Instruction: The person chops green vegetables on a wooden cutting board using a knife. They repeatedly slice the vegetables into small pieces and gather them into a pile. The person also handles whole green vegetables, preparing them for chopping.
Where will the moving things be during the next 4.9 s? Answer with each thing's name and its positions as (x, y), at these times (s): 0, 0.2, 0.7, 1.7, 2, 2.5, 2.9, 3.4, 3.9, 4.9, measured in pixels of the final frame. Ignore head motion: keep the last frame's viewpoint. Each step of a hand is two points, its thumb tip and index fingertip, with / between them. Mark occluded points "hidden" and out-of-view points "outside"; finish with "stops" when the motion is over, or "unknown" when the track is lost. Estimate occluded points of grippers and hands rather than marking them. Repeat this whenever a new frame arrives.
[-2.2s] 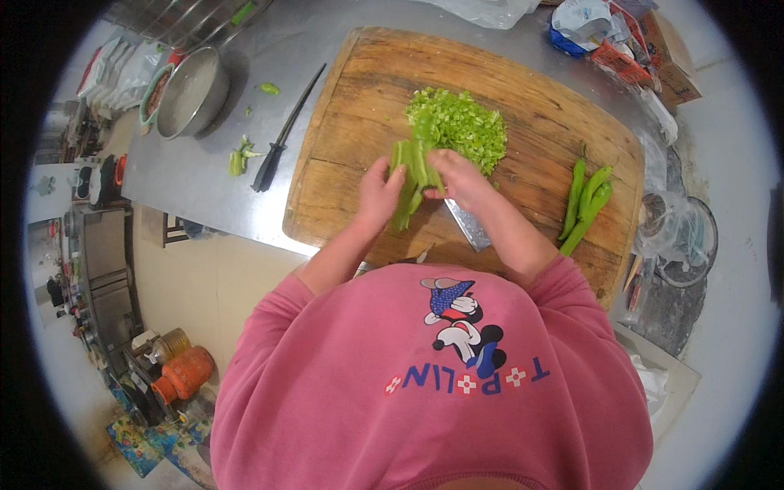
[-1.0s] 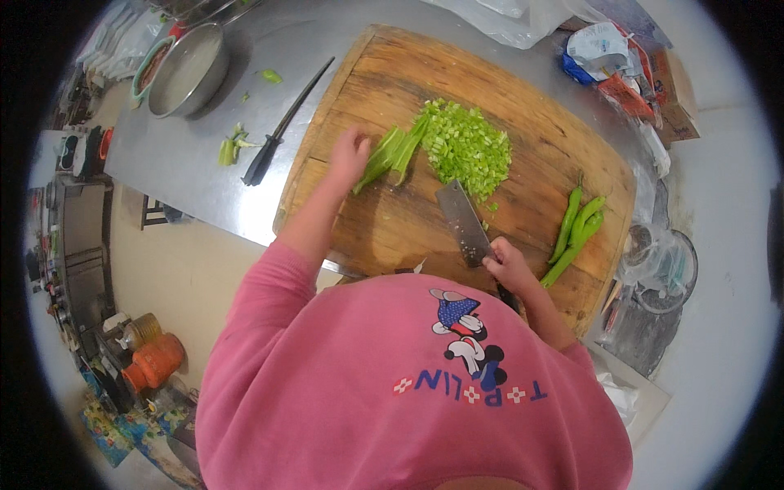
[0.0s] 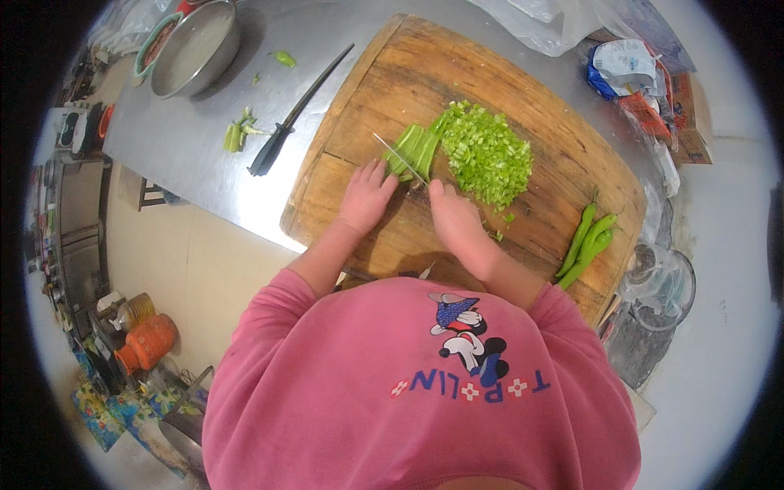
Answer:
steel cleaver with black handle: (403, 160) (396, 146) (466, 201) (467, 163) (478, 164) (482, 161) (464, 165) (463, 165) (460, 163) (456, 156)
split green pepper: (414, 151) (415, 139) (424, 131) (378, 109) stops
short green pepper piece: hidden hidden (402, 195) (433, 222) (445, 223) (457, 172) (458, 178) (457, 180) (454, 179) (448, 177)
left hand: (386, 189)/(389, 177) (385, 182)/(388, 172) (380, 210)/(388, 198) (368, 130)/(364, 116) (429, 232)/(438, 222) (440, 181)/(447, 175) (443, 185)/(450, 177) (439, 186)/(449, 178) (438, 190)/(444, 179) (428, 191)/(437, 181)
right hand: (441, 203)/(440, 196) (435, 182)/(434, 178) (492, 233)/(498, 228) (486, 196)/(491, 193) (495, 197)/(500, 194) (498, 209)/(499, 202) (489, 205)/(488, 200) (489, 207)/(487, 202) (488, 207)/(487, 200) (483, 204)/(481, 197)

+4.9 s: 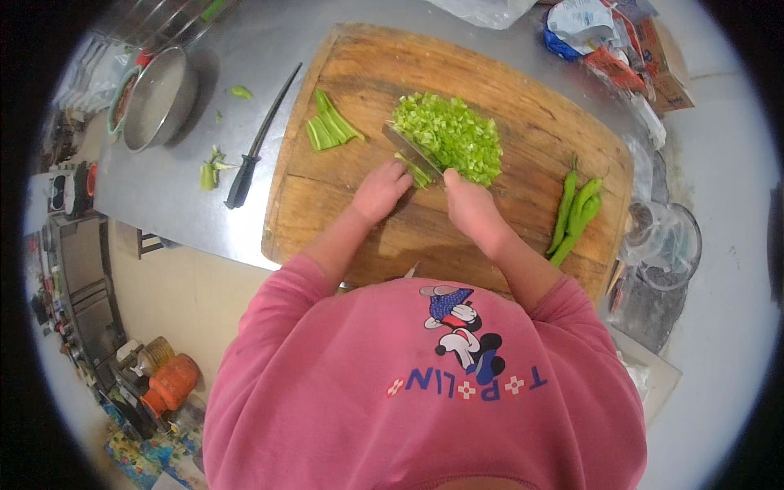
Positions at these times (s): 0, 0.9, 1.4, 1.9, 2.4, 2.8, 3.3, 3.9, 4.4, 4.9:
steel cleaver with black handle: (415, 151) (411, 147) (433, 170) (433, 165) (415, 159) (405, 165) (416, 153) (410, 155) (403, 161) (410, 158)
split green pepper: (331, 124) (331, 124) (334, 115) (394, 182) (406, 175) (408, 176) (409, 175) (406, 176) (406, 173) (411, 169)
left hand: (400, 191)/(407, 179) (392, 184)/(399, 171) (323, 146)/(331, 130) (395, 217)/(404, 193) (390, 194)/(403, 174) (394, 195)/(406, 177) (397, 192)/(407, 175) (395, 192)/(402, 177) (397, 196)/(402, 181) (403, 193)/(406, 177)
right hand: (455, 193)/(453, 187) (440, 189)/(444, 183) (455, 202)/(464, 196) (457, 201)/(464, 196) (455, 204)/(455, 197) (445, 203)/(444, 195) (455, 194)/(453, 187) (446, 193)/(444, 185) (442, 198)/(440, 190) (449, 197)/(448, 189)

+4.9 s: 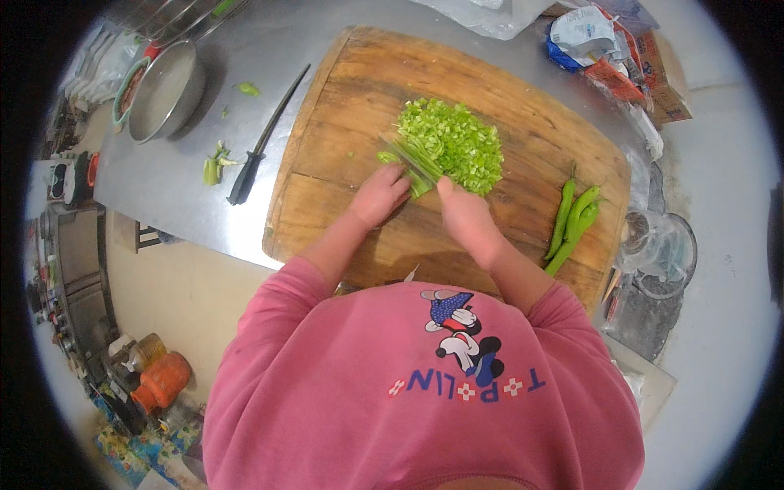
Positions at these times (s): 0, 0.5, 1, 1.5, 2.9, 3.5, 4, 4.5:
steel cleaver with black handle: (413, 162) (406, 165) (412, 154) (399, 156) (459, 165) (478, 203) (481, 203) (482, 211)
split green pepper: (414, 173) (411, 174) (410, 177) (409, 174) (421, 171) (422, 181) (428, 190) (423, 201)
left hand: (405, 196)/(409, 181) (406, 197)/(409, 181) (405, 195)/(408, 181) (402, 195)/(405, 184) (399, 188)/(416, 159) (404, 202)/(434, 160) (404, 211)/(425, 179) (406, 220)/(437, 194)
right hand: (450, 201)/(449, 193) (449, 201)/(446, 195) (448, 191)/(447, 185) (438, 195)/(437, 187) (473, 209)/(484, 209) (478, 245)/(488, 245) (480, 246)/(489, 245) (480, 252)/(489, 251)

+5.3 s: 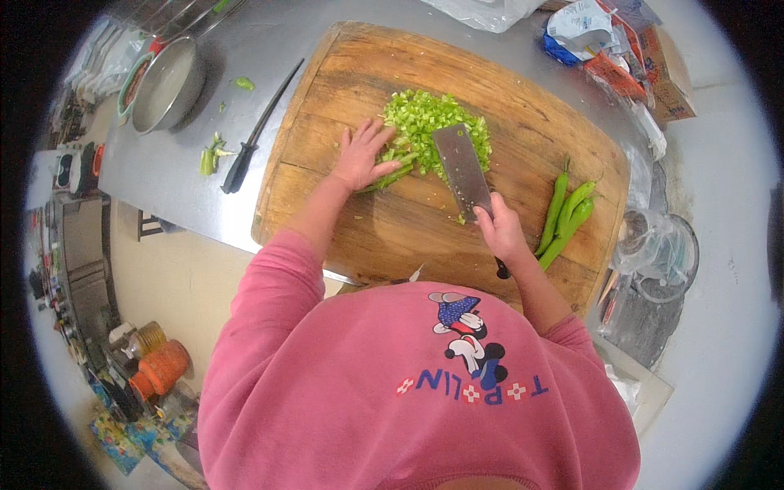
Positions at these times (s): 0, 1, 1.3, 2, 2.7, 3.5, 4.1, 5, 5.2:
steel cleaver with black handle: (463, 171) (436, 151) (416, 149) (411, 142) (408, 144) (428, 151) (404, 147) (409, 147) (420, 147)
split green pepper: (392, 169) (411, 165) (415, 164) (412, 174) (411, 169) (397, 166) (413, 177) stops
left hand: (397, 167)/(389, 125) (407, 178)/(405, 152) (408, 177)/(411, 162) (408, 175)/(407, 161) (406, 180)/(402, 165) (415, 214)/(416, 194) (412, 192)/(408, 168) (411, 181)/(406, 163) (412, 188)/(403, 161)
right hand: (476, 209)/(485, 208) (464, 191)/(470, 186) (455, 185)/(453, 177) (449, 181)/(447, 176) (446, 183)/(445, 177) (459, 191)/(464, 187) (441, 182)/(442, 176) (446, 186)/(446, 179) (449, 186)/(454, 180)

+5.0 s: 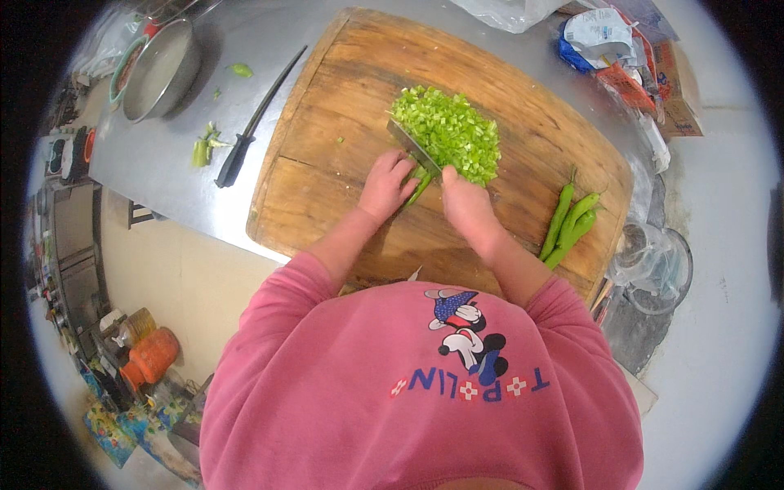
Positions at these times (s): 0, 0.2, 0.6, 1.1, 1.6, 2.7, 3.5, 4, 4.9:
split green pepper: (418, 180) (414, 177) (418, 180) (415, 179) (415, 182) (413, 169) (399, 175) (399, 176) (402, 164)
left hand: (415, 183)/(412, 163) (416, 190)/(408, 162) (412, 193)/(409, 170) (415, 199)/(409, 172) (413, 196)/(410, 180) (411, 183)/(408, 167) (400, 182)/(395, 169) (397, 187)/(394, 174) (396, 178)/(395, 170)

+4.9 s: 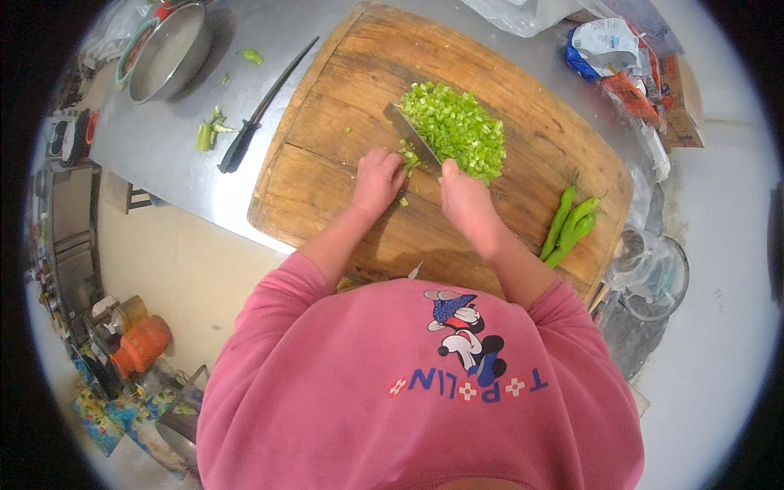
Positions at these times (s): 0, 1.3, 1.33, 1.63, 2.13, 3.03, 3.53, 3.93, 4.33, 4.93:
steel cleaver with black handle: (414, 138) (455, 148) (454, 154) (405, 172) (424, 258) (480, 286) stops
whole long green pepper: (560, 219) (560, 219) (560, 219) (560, 219) (542, 213) (510, 223) (498, 239) (510, 223) (503, 223) (491, 229)
left hand: (401, 172)/(401, 164) (361, 208)/(366, 200) (366, 205)/(371, 196) (484, 202)/(494, 188) (544, 201)/(538, 195) (512, 223)/(520, 190) (498, 247)/(503, 185) (494, 220)/(507, 177) (494, 216)/(507, 179) (484, 200)/(494, 169)
right hand: (444, 180)/(450, 176) (465, 186)/(470, 184) (465, 193)/(469, 192) (446, 227)/(448, 217) (434, 259)/(437, 251) (514, 208)/(533, 163) (500, 222)/(523, 170) (498, 216)/(525, 176) (502, 204)/(523, 172) (505, 205)/(515, 174)

